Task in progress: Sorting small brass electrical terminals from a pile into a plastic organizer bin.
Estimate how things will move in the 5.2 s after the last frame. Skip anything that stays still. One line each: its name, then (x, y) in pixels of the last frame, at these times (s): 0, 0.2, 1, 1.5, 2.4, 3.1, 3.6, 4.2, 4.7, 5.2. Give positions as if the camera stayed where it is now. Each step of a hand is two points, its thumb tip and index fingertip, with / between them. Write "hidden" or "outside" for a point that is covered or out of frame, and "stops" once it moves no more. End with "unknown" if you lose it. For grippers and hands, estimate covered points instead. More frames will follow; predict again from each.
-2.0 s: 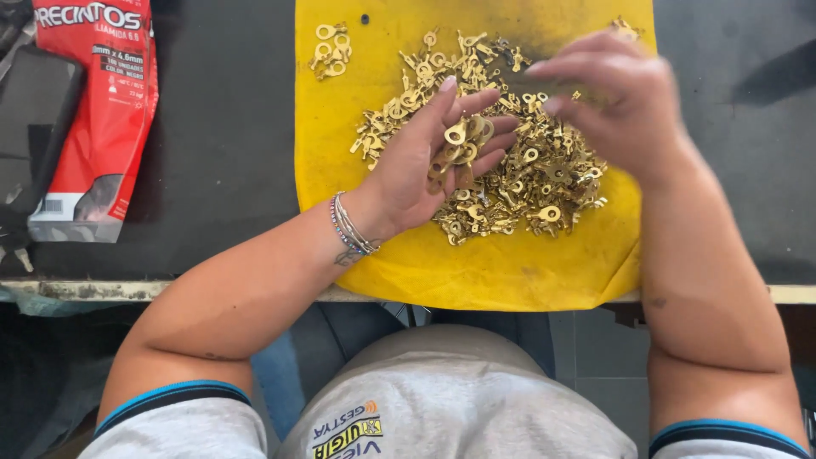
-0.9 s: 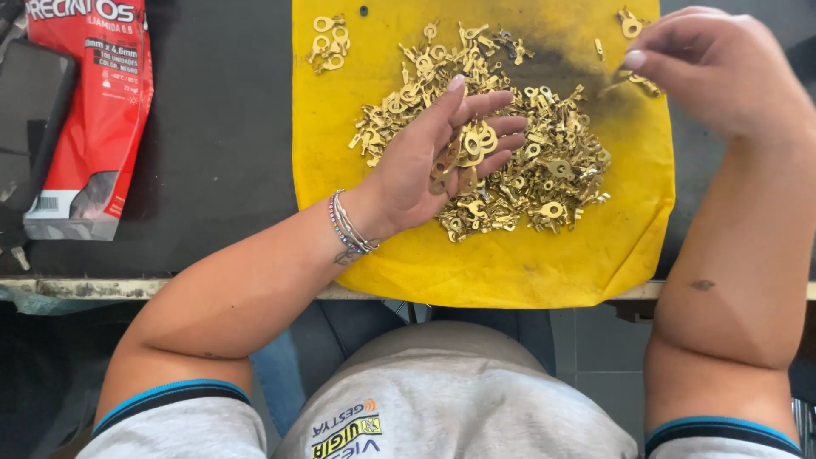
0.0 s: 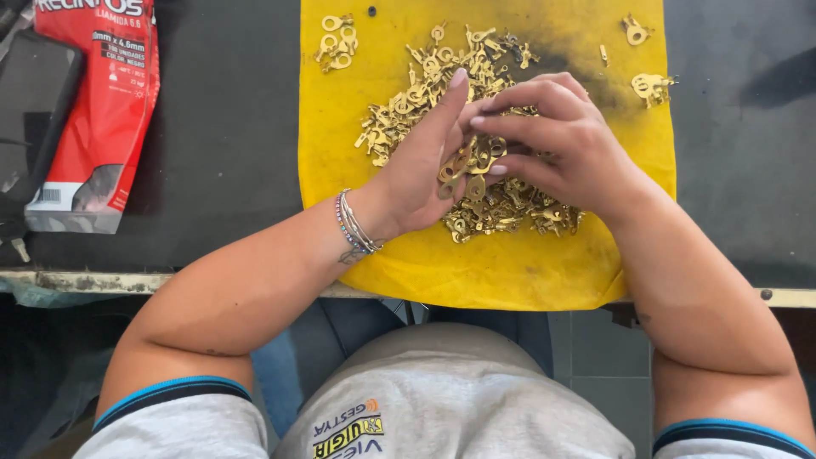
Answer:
handful of brass ring terminals: (469, 162) (470, 171) (480, 157) (474, 144) (483, 155) (472, 161) (479, 164) (476, 165) (471, 163) (467, 163)
brass ring terminal: hidden (477, 190) (477, 188) (477, 173) (640, 31) hidden hidden hidden hidden hidden
left hand: (462, 76)/(530, 101) (467, 83)/(532, 109) (463, 81)/(522, 106) (434, 70)/(519, 89) (460, 80)/(526, 98) (456, 75)/(519, 85) (464, 83)/(529, 108) (461, 82)/(526, 103) (451, 74)/(514, 81) (455, 78)/(513, 87)
right hand: (490, 172)/(484, 124) (495, 155)/(492, 141) (655, 88)/(679, 71) (486, 191)/(475, 191) (657, 15)/(663, 17) (498, 149)/(495, 125) (514, 136)/(515, 123) (672, 74)/(683, 77) (501, 175)/(494, 148) (512, 138)/(537, 123)

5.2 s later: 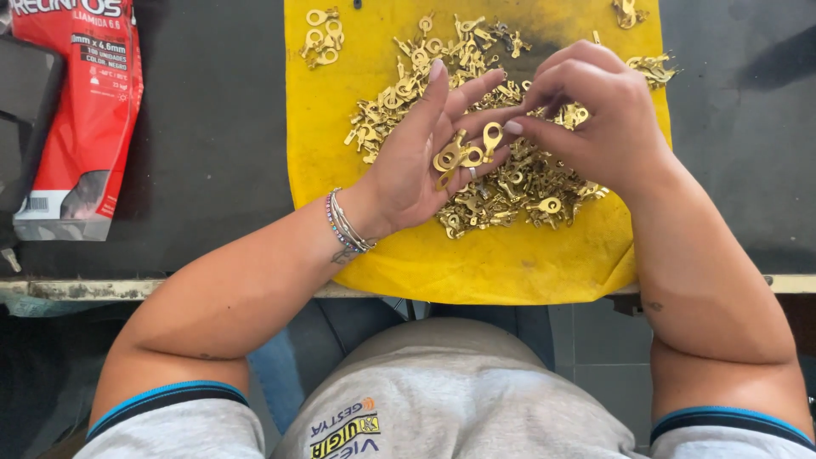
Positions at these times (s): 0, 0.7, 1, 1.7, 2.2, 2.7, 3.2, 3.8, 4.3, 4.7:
left hand: (439, 68)/(502, 75) (436, 69)/(496, 66) (437, 71)/(497, 68) (437, 69)/(497, 60) (436, 71)/(503, 70) (436, 69)/(506, 79) (439, 74)/(511, 84) (441, 74)/(510, 90) (440, 72)/(512, 84) (441, 75)/(511, 83)
right hand: (503, 128)/(528, 111) (548, 141)/(541, 121) (652, 97)/(660, 80) (481, 164)/(486, 128) (488, 145)/(489, 135) (502, 125)/(501, 111) (474, 169)/(476, 153) (485, 139)/(496, 130) (476, 172)/(479, 125) (498, 127)/(497, 121)

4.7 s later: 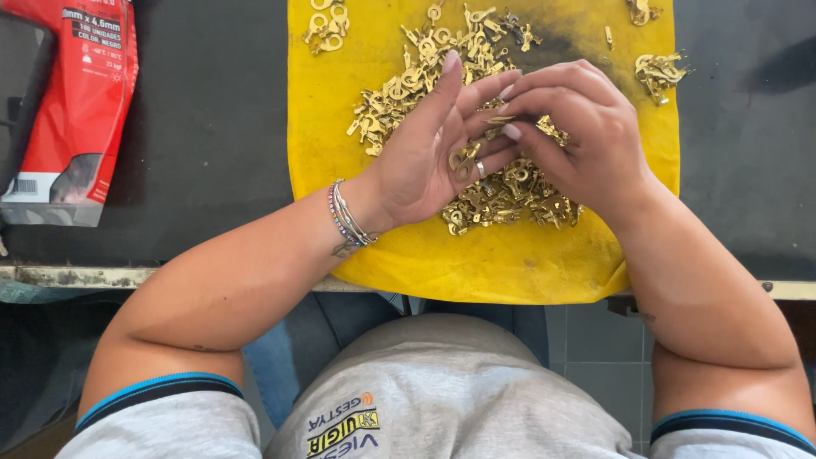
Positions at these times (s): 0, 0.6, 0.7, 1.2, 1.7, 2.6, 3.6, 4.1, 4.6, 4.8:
handful of brass ring terminals: (473, 148) hidden hidden hidden (708, 14) (687, 34) (699, 35) hidden hidden hidden
small cluster of brass terminals: (659, 74) (659, 74) (659, 74) (659, 74) (659, 74) (659, 74) (659, 74) (659, 62) (665, 75) (675, 65)
left hand: (452, 64)/(521, 76) (453, 66)/(524, 76) (457, 66)/(527, 83) (475, 66)/(541, 89) outside (311, 9)/outside outside outside outside (375, 2)/outside
right hand: (507, 121)/(507, 115) (482, 161)/(467, 157) (480, 162)/(466, 156) (532, 133)/(520, 133) (700, 25)/(723, 28) (678, 43)/(703, 42) (688, 46)/(714, 45) (622, 90)/(669, 44) (651, 66)/(674, 68) (665, 56)/(686, 54)

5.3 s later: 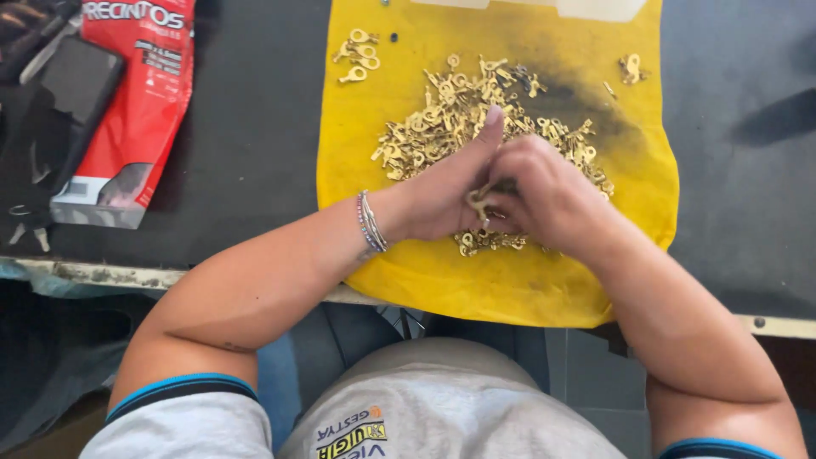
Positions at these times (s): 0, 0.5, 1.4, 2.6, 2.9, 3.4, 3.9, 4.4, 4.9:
small cluster of brass terminals: (482, 204) hidden hidden (369, 62) (371, 34) (361, 51) stops
left hand: (499, 123)/(549, 161) (483, 100)/(533, 155) (399, 47)/(380, 47) (387, 18)/(387, 5) (391, 43)/(372, 32) (435, 117)/(432, 98) (401, 53)/(393, 37) (363, 28)/(346, 29) unknown
right hand: (492, 199)/(495, 176) (468, 194)/(493, 140) (458, 262)/(449, 257) (504, 161)/(510, 118) (504, 160)/(503, 123) stops

